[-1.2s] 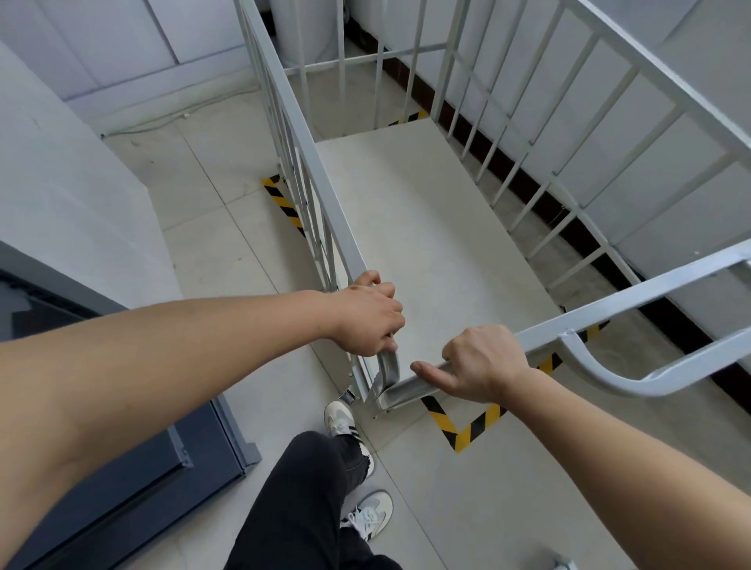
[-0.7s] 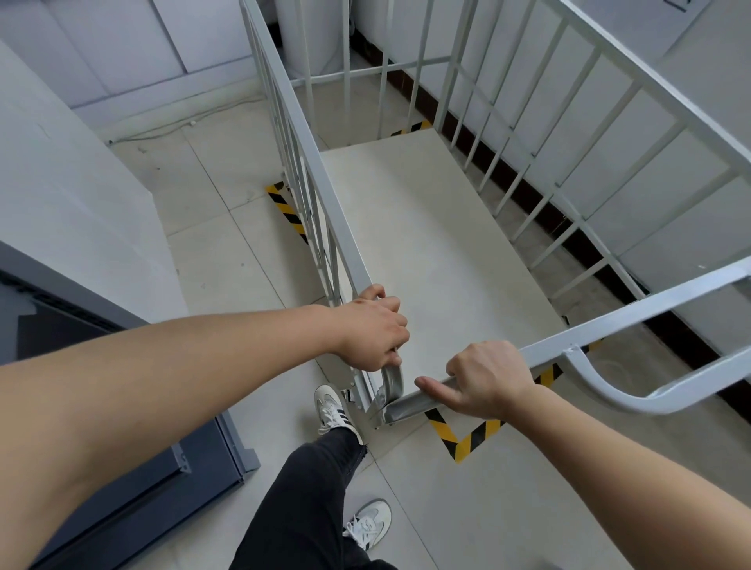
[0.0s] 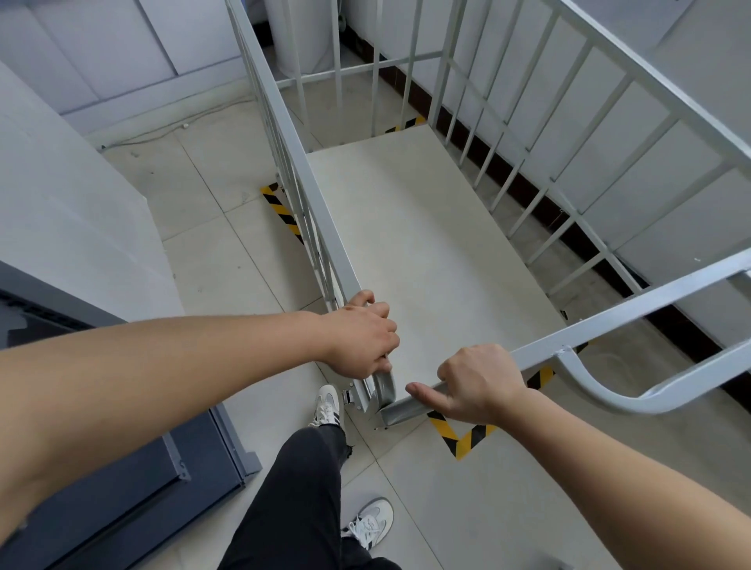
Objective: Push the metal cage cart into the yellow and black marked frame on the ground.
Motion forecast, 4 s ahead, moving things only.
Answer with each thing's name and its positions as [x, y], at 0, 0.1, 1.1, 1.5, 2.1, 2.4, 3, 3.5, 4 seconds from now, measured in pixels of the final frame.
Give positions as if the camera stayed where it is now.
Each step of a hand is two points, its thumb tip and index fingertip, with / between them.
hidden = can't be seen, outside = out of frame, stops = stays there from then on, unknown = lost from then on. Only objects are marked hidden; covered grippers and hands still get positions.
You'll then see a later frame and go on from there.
white metal cage cart: [437, 249] [436, 247] [442, 258] [438, 250] [427, 246] [426, 250] [445, 239] [459, 215] [514, 219]
left hand: [394, 358]/[378, 351] [394, 359]/[378, 350] [396, 360]/[381, 354] [395, 359]/[378, 353] [396, 357]/[379, 351] [394, 358]/[378, 352] [390, 355]/[373, 348] [408, 338]/[383, 338] [555, 325]/[531, 353]
right hand: [411, 384]/[466, 387] [411, 383]/[466, 386] [408, 391]/[465, 391] [410, 384]/[465, 387] [406, 382]/[465, 386] [407, 382]/[461, 388] [405, 385]/[463, 384] [453, 345]/[486, 350] [586, 305]/[599, 315]

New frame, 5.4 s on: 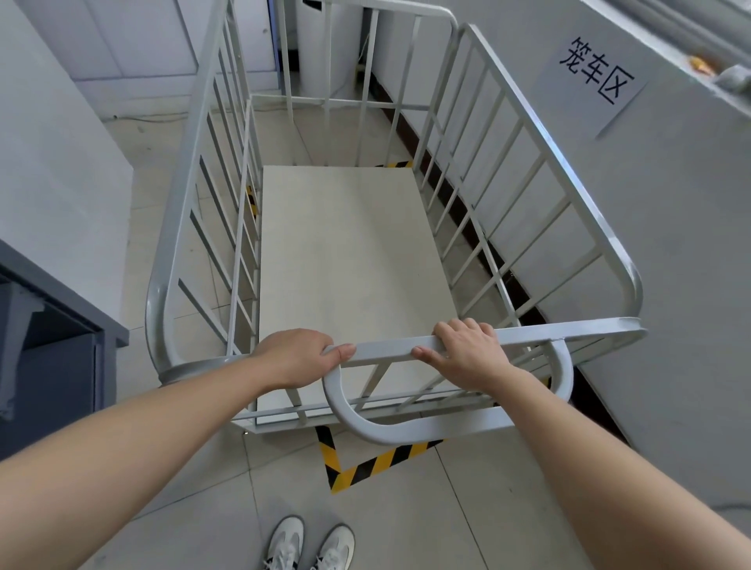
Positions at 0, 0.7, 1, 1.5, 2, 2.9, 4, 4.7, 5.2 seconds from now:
white metal cage cart: [358, 247] [358, 250] [355, 251] [389, 259] [433, 272] [466, 257] [555, 232] [558, 227] [560, 223]
left hand: [354, 345]/[319, 365] [353, 341]/[324, 359] [357, 356]/[340, 349] [415, 362]/[410, 330] [465, 403]/[419, 434] [498, 397]/[454, 438] [617, 344]/[581, 384] [615, 343]/[579, 385] [604, 349]/[580, 361]
right hand: [413, 346]/[438, 345] [418, 347]/[439, 320] [439, 367]/[464, 332] [472, 382]/[494, 401] [495, 392]/[510, 412] [519, 395]/[543, 409] [631, 332]/[616, 335] [626, 337]/[623, 343] [629, 327]/[617, 329]

